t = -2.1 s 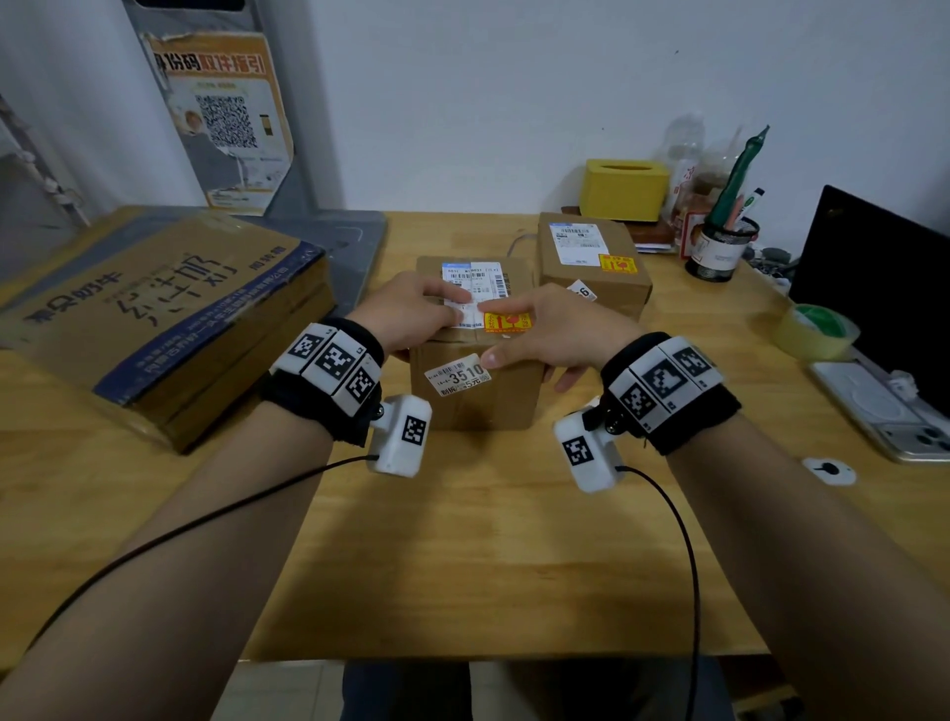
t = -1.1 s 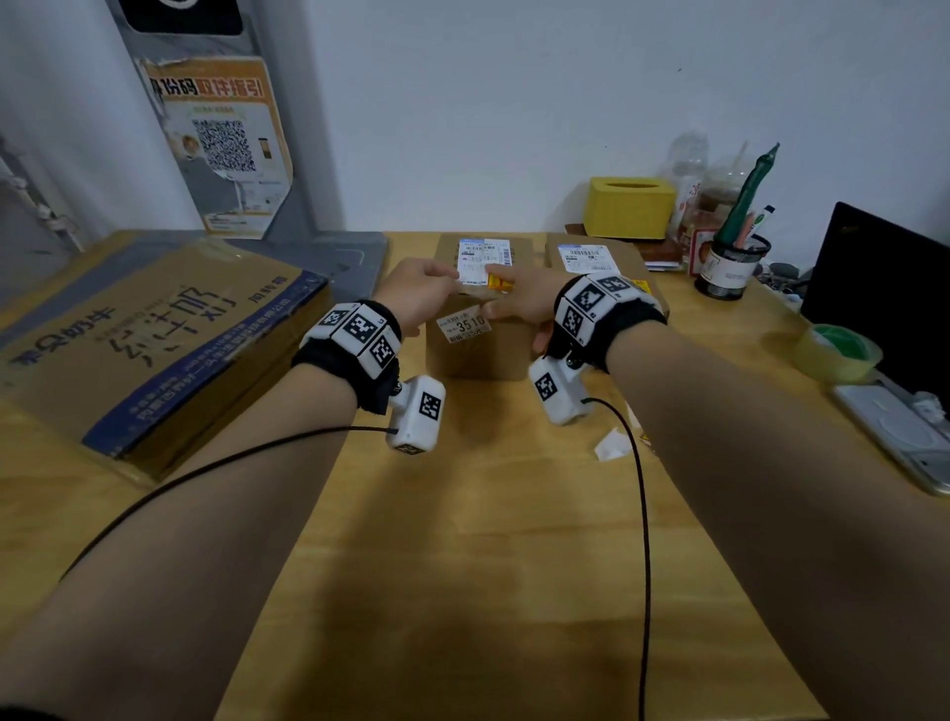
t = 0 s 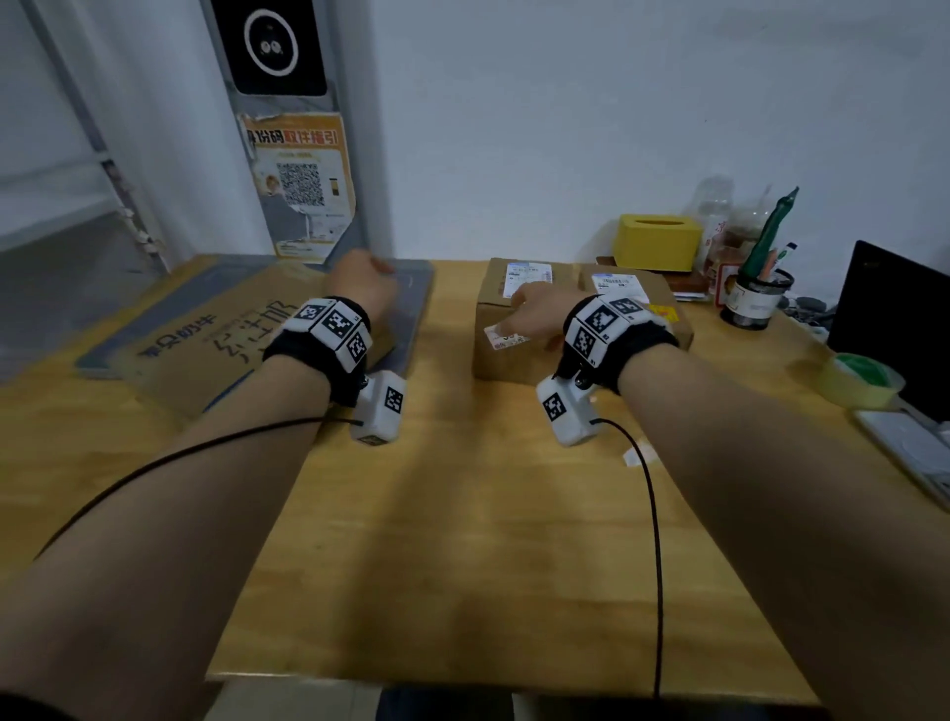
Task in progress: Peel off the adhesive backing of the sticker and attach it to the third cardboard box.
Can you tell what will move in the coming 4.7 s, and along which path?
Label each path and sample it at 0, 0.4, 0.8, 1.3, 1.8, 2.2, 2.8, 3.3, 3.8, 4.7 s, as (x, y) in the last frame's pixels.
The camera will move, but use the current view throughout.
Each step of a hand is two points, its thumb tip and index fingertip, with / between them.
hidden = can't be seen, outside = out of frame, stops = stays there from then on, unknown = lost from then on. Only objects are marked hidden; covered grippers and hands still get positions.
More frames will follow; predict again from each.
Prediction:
small cardboard box with 3510 label: (520, 318) (533, 294) stops
large cardboard milk box with blue stripe: (237, 339) (245, 333) (292, 345) (353, 372) (466, 413) (502, 418) (499, 405) stops
yellow and red sticker: hidden hidden hidden hidden hidden hidden hidden (751, 461) (744, 444) (621, 311)
left hand: (389, 284)/(399, 281) (347, 340)/(322, 327) (427, 313)/(403, 315) (339, 363)/(335, 363) (504, 411)/(479, 414) (504, 369)/(502, 376) (620, 345)/(631, 349) (699, 357)/(713, 361) (712, 366)/(728, 368) (620, 306)/(608, 301)
right hand: (499, 328)/(521, 311) (443, 365)/(465, 360) (449, 359)/(466, 360) (429, 368)/(448, 373) (551, 396)/(559, 387) (575, 385)/(577, 359) (678, 401)/(683, 400) (734, 444)/(751, 431) (760, 442)/(767, 433) (652, 296)/(647, 305)

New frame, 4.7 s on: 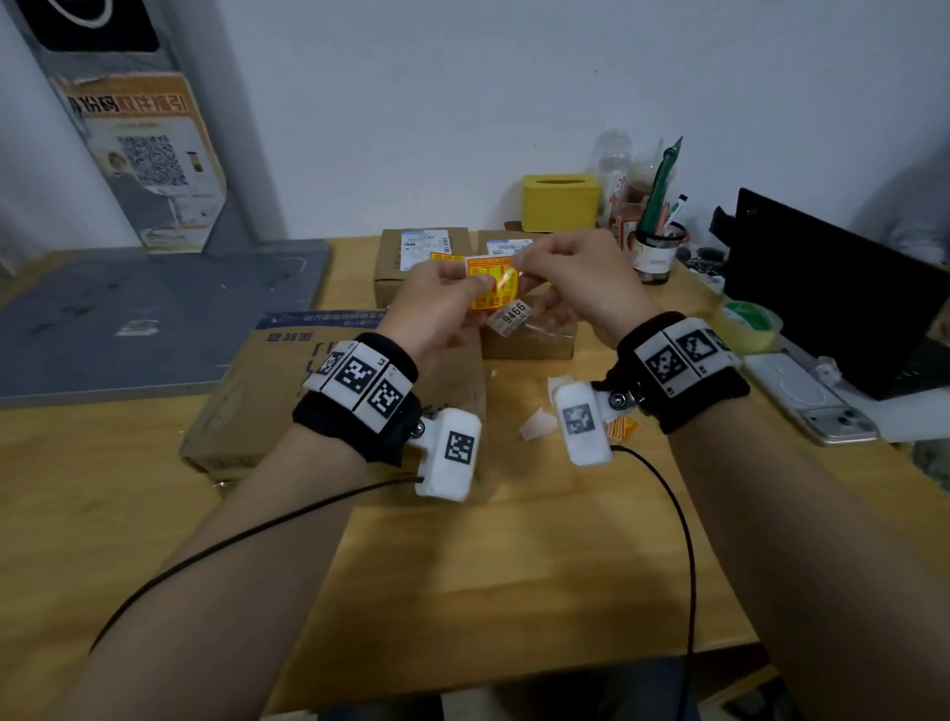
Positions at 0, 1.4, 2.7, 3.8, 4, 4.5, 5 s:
yellow and red sticker: (491, 281) (403, 312) (416, 309) (415, 294) (414, 288) (419, 294) (418, 303)
left hand: (490, 276)/(480, 271) (394, 286)/(404, 288) (404, 290)/(412, 296) (392, 284)/(402, 294) (400, 286)/(414, 290) (399, 290)/(414, 298) (395, 292)/(412, 300)
right hand: (520, 263)/(518, 273) (413, 285)/(408, 305) (415, 290)/(423, 306) (425, 285)/(427, 300) (411, 283)/(416, 292) (427, 292)/(428, 301) (433, 295)/(434, 307)

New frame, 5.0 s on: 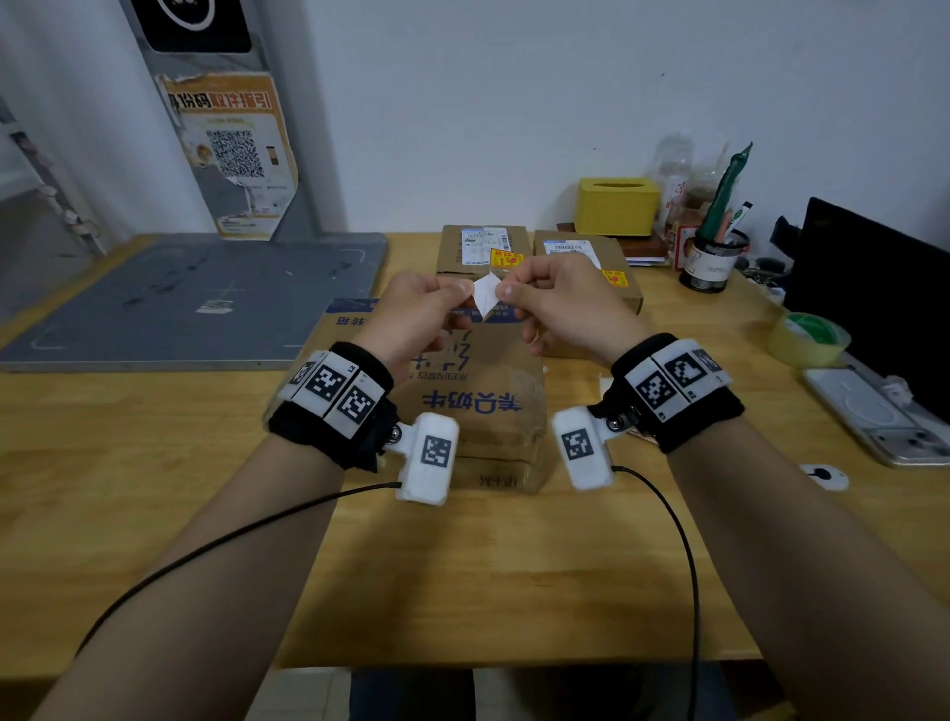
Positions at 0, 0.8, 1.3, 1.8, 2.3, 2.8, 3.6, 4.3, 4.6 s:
yellow and red sticker: (485, 294) (496, 287) (495, 300) (500, 300) (505, 296) (506, 293) (503, 288) (505, 305) (501, 317)
left hand: (465, 283)/(479, 291) (471, 276)/(490, 284) (473, 281)/(502, 282) (492, 285)/(498, 292) (492, 284)/(499, 287) (489, 284)/(494, 287) (485, 280)/(493, 286) (498, 274)/(513, 283) (497, 294)/(501, 303)
right hand: (500, 287)/(501, 298) (507, 280)/(504, 293) (500, 281)/(504, 292) (503, 282)/(506, 292) (511, 281)/(514, 293) (514, 280)/(519, 292) (520, 282)/(514, 293) (509, 288)/(519, 307) (502, 301)/(514, 317)

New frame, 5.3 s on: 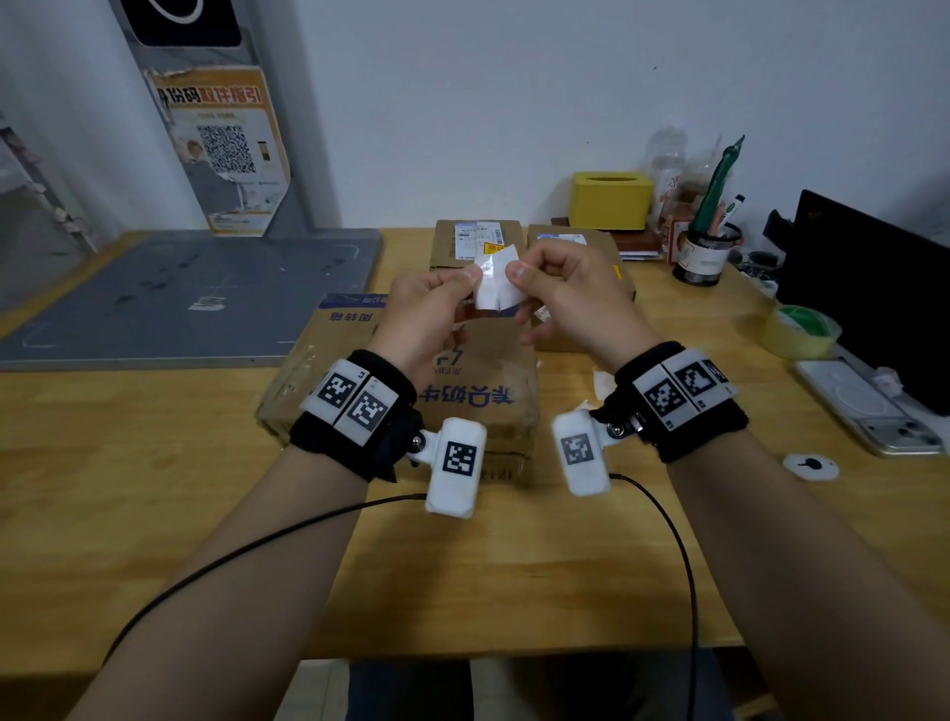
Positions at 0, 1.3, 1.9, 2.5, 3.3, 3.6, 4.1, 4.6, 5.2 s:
yellow and red sticker: (494, 281) (487, 276) (479, 273) (455, 286) (488, 296) (495, 303) (491, 301) (490, 312) (485, 352)
white sticker backing paper: (502, 278) (519, 262) (528, 257) (607, 296) (586, 368) (586, 368) (586, 368) (586, 368) hidden
left hand: (476, 271)/(489, 282) (468, 273)/(481, 277) (449, 274)/(460, 280) (442, 277)/(443, 286) (477, 302)/(471, 288) (493, 313)/(483, 283) (491, 314)/(487, 289) (469, 302)/(461, 317) (454, 356)/(466, 356)
right hand: (509, 268)/(520, 288) (533, 253)/(542, 277) (550, 244)/(556, 266) (573, 315)/(596, 322) (552, 274)/(554, 310) (510, 297)/(517, 323) (511, 299)/(513, 311) (500, 302)/(507, 308) (486, 337)/(497, 352)

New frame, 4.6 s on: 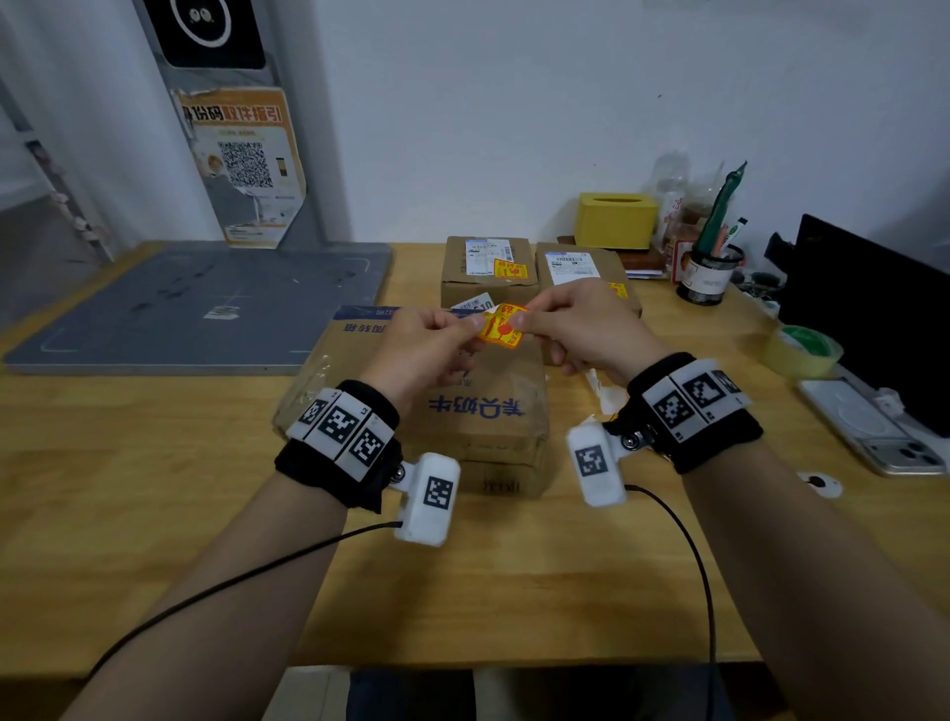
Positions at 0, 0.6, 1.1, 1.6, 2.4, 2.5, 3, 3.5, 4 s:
yellow and red sticker: (503, 326) (496, 365) (496, 370) (497, 369) (496, 380) stops
left hand: (482, 316)/(475, 330) (466, 368)/(478, 368) (473, 367)/(476, 373) (476, 364)/(474, 381) (471, 367)/(503, 364) (473, 367)/(501, 376) (492, 371)/(490, 383) (479, 372)/(487, 386) (475, 388)/(493, 359)
right hand: (513, 316)/(519, 323) (497, 350)/(507, 365) (497, 370)/(517, 372) (481, 384)/(516, 328) (489, 356)/(513, 333) (493, 358)/(513, 335) (493, 389)/(520, 329) (503, 362)/(518, 336) (512, 358)/(520, 339)

